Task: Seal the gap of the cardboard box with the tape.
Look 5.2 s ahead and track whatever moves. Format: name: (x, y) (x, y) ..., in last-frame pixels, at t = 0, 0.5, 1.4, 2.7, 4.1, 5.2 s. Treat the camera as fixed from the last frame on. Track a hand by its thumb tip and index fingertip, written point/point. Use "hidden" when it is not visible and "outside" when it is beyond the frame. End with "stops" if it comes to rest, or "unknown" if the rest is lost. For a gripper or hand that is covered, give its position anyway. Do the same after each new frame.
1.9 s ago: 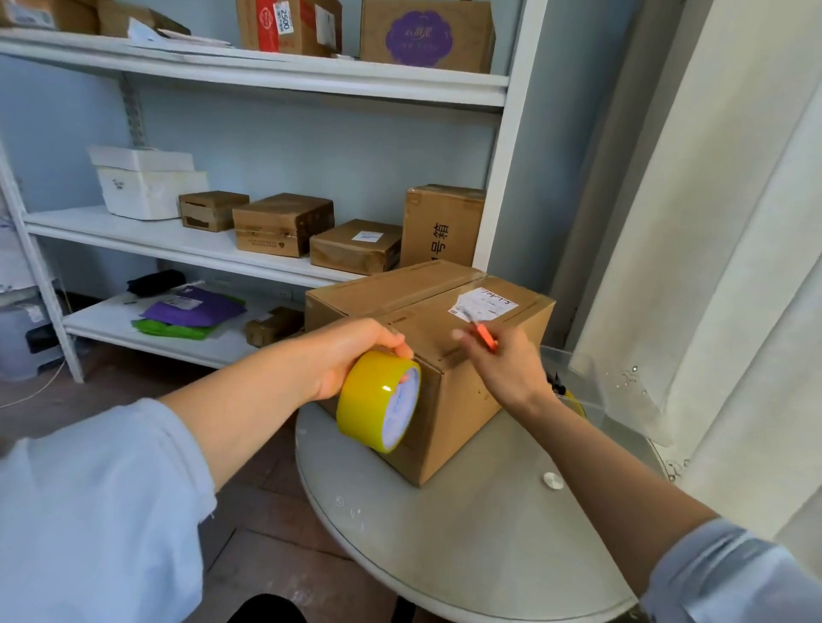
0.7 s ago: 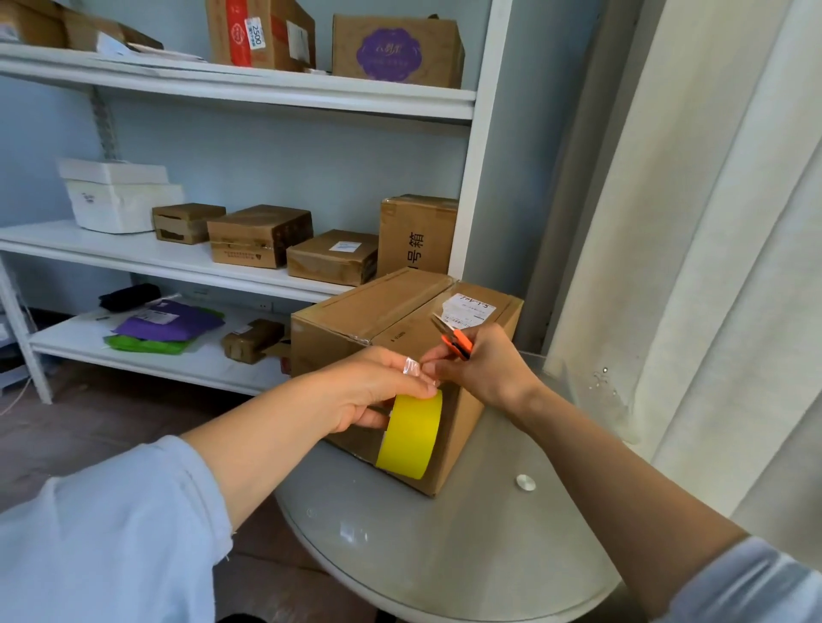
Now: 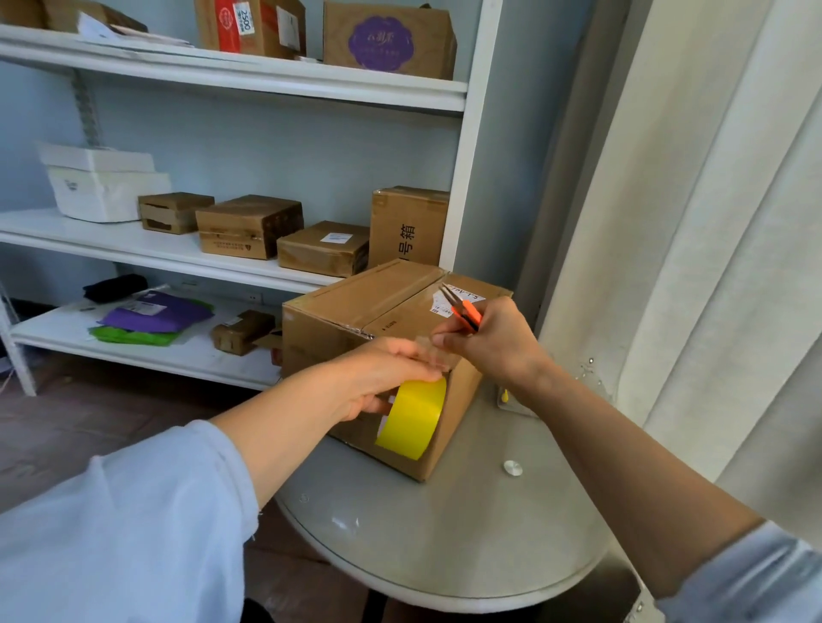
yellow tape roll: (412, 416) (394, 440) (400, 414) (405, 417) (401, 418) (396, 416)
orange and black snips: (465, 311) (447, 317) (465, 318) (468, 328) (477, 327) (496, 392)
left hand: (443, 373)/(447, 364) (434, 386)/(431, 393) (441, 365)/(443, 380) (441, 355)/(447, 388) (439, 374)/(443, 390) (431, 375)/(438, 389)
right hand: (436, 336)/(436, 336) (423, 345)/(424, 342) (443, 353)/(451, 354) (447, 356)/(466, 354) (457, 327)/(463, 350) (469, 375)/(467, 413)

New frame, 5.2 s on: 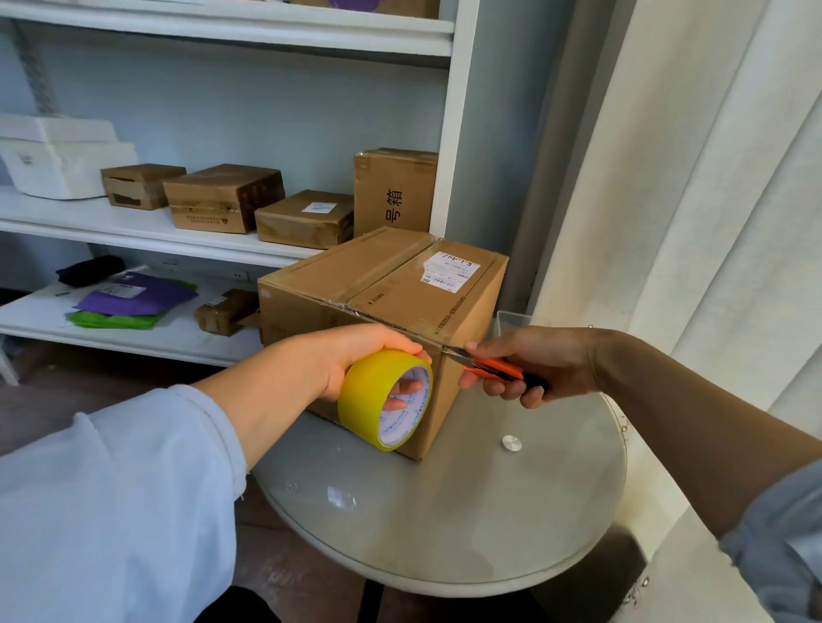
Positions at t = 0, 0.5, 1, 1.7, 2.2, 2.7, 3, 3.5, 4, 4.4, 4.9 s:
orange and black snips: (495, 369) (466, 356) (471, 357) (475, 357) (481, 359) (482, 344) (453, 305) (452, 306) (452, 307) (453, 305) (485, 378)
right hand: (464, 351)/(463, 393) (434, 333)/(438, 372) (438, 333)/(437, 375) (440, 339)/(444, 375) (451, 342)/(451, 379) (452, 322)/(450, 361) (409, 330)/(441, 333) (411, 335)/(445, 334) (413, 336)/(447, 336) (416, 336)/(446, 336) (457, 356)/(450, 399)

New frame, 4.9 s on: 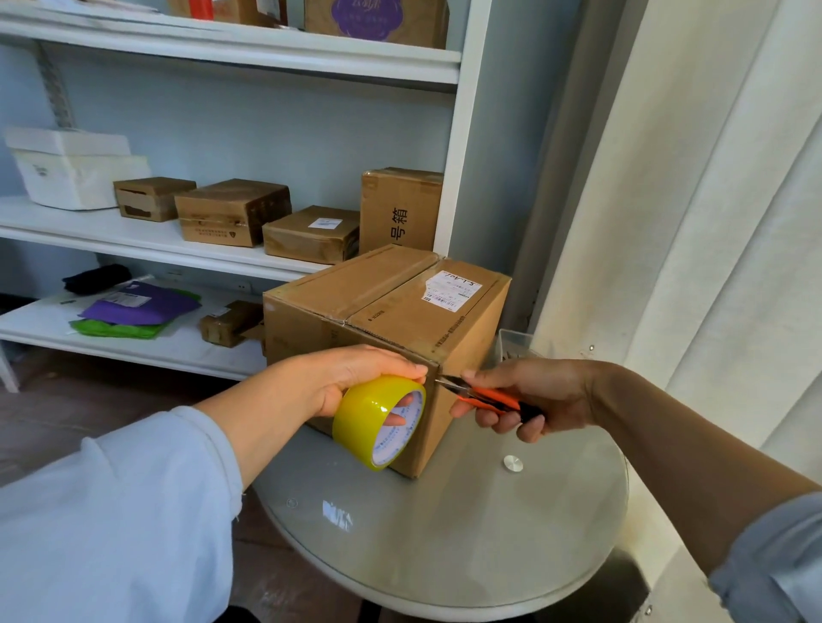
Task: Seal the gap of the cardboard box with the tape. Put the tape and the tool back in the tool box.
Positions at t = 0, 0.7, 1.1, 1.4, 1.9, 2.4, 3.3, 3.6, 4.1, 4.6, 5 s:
yellow tape roll: (380, 421) (380, 423) (374, 422) (344, 435) (374, 434) (407, 444) (492, 481) (508, 462) (498, 421) (480, 394) (499, 406)
orange and black snips: (488, 398) (472, 368) (446, 334) (447, 332) (446, 325) (450, 357) (510, 382) (533, 376) (528, 360) (512, 334) (526, 340)
large cardboard box with white label: (384, 337) (384, 337) (384, 337) (384, 337) (384, 337) (384, 337) (384, 337) (384, 337) (378, 346) (347, 328) (344, 318)
left hand: (428, 377)/(421, 382) (431, 378)/(426, 385) (423, 371)/(419, 384) (398, 400)/(394, 411) (402, 376)/(413, 392) (423, 397)/(435, 395) (496, 426)/(490, 424) (513, 420)/(498, 401) (464, 373)/(459, 315) (451, 339)/(438, 293) (500, 379)/(485, 343)
right hand: (460, 375)/(453, 418) (434, 347)/(442, 385) (412, 347)/(436, 353) (418, 353)/(442, 361) (414, 338)/(442, 350) (415, 375)/(434, 386) (480, 406)/(490, 410) (501, 396)/(508, 398) (500, 376)/(512, 388) (481, 347)/(493, 359) (500, 358)/(506, 365)

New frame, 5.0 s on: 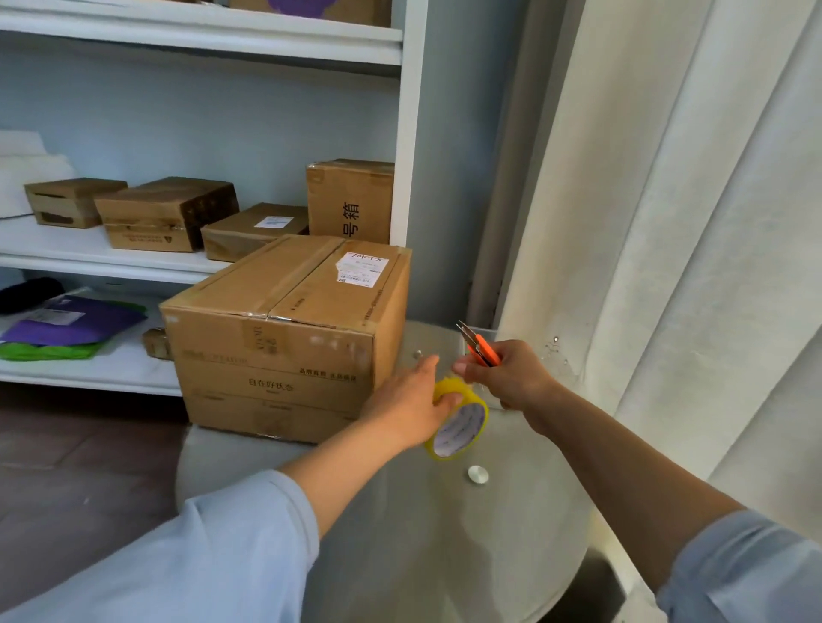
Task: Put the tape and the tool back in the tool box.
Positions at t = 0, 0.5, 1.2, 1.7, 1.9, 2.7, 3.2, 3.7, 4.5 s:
yellow tape roll: (457, 419) (482, 421) (458, 366) (475, 347) (475, 349) (500, 345) (466, 368) (463, 369) (471, 370)
orange and black snips: (480, 347) (520, 328) (488, 367) (485, 379) (483, 397) (486, 384) stops
clear plastic tool box with lid: (485, 360) (485, 360) (478, 380) (472, 415) (472, 415) (479, 405) (476, 407) (478, 409) (482, 410)
left hand: (457, 390)/(440, 350) (486, 382)/(483, 384) (451, 343)/(463, 343) (468, 322)/(478, 319) (469, 329)/(478, 326) (460, 359)/(439, 344) (448, 398)/(458, 386) (452, 396)/(459, 384) (454, 418)/(455, 399)
right hand: (457, 366)/(463, 373) (495, 329)/(495, 356) (476, 386)/(472, 399) (474, 396)/(476, 371) (481, 388)/(478, 371) (496, 320)/(494, 320) (459, 354)/(452, 355) (453, 358)/(455, 335) (458, 373)/(466, 354)

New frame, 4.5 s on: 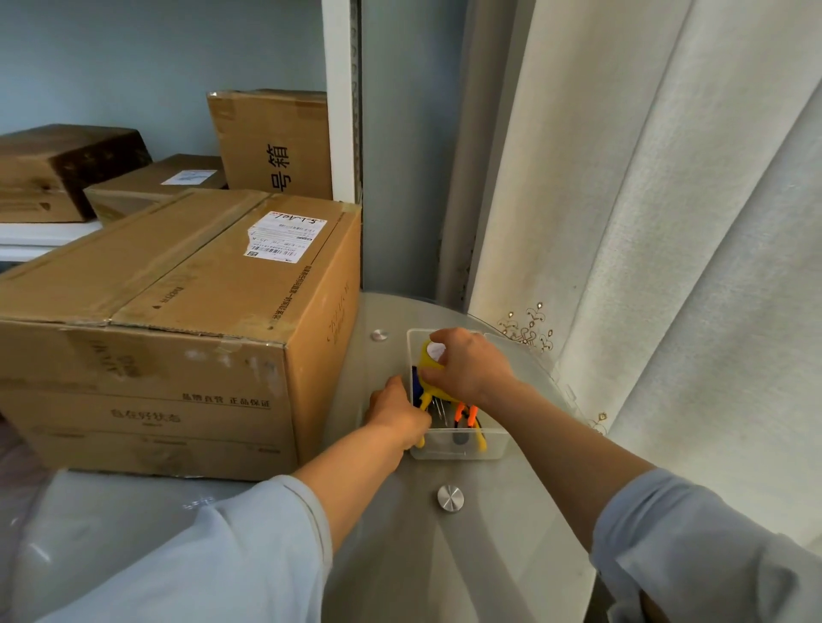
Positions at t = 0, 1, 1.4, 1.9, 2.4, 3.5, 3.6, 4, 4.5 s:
yellow tape roll: (434, 369) (451, 357) stops
large cardboard box with white label: (180, 328) (180, 328) (180, 328) (180, 328) (183, 338) (192, 361) (199, 359) (210, 370) (219, 365)
clear plastic tool box with lid: (455, 405) (446, 393) (444, 377) (464, 353) (463, 383) stops
left hand: (419, 421)/(420, 393) (387, 361)/(414, 379) (410, 362)/(415, 366) (441, 360)/(434, 340) (297, 289)/(331, 232) (51, 327)/(53, 299) (99, 315)/(91, 287) (271, 346)/(198, 276) (223, 390)/(230, 274)
right hand: (420, 364)/(431, 335) (479, 294)/(463, 321) (422, 413)/(423, 350) (462, 383)/(455, 322) (347, 331)/(367, 279) (243, 321)/(282, 345) (265, 320)/(288, 342) (311, 331)/(301, 319) (339, 263)/(347, 235)

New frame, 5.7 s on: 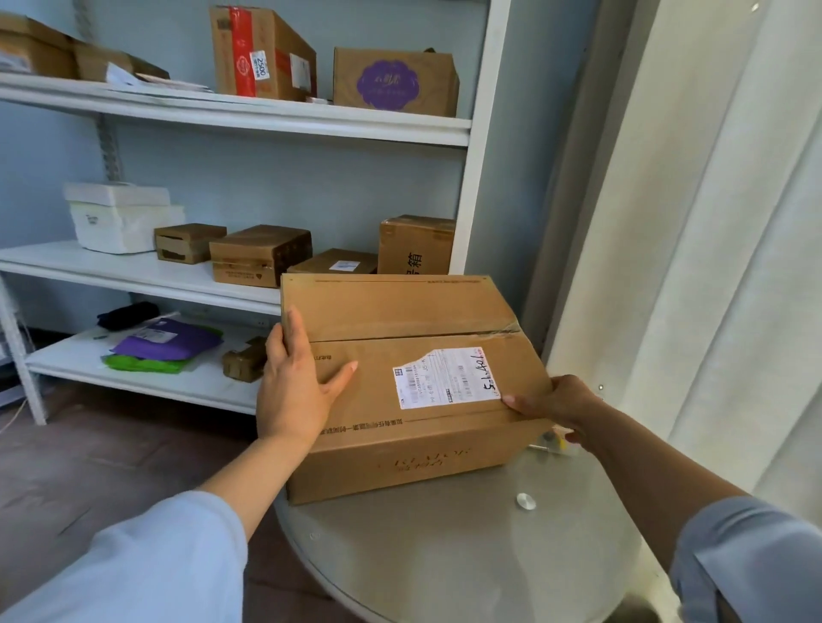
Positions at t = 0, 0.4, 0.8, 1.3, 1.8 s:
large cardboard box with white label: (411, 385) (412, 363) (401, 348) (404, 368) (404, 356)
clear plastic tool box with lid: (555, 439) (555, 439) (555, 439) (555, 439) (542, 408)
left hand: (353, 359)/(285, 300) (344, 376)/(275, 321) (339, 379)/(270, 356) (348, 326)/(329, 319) (477, 355)/(476, 320)
right hand: (501, 397)/(543, 384) (497, 437)/(537, 410) (480, 419)/(514, 409) (495, 363)/(511, 362) (521, 381)/(538, 365)

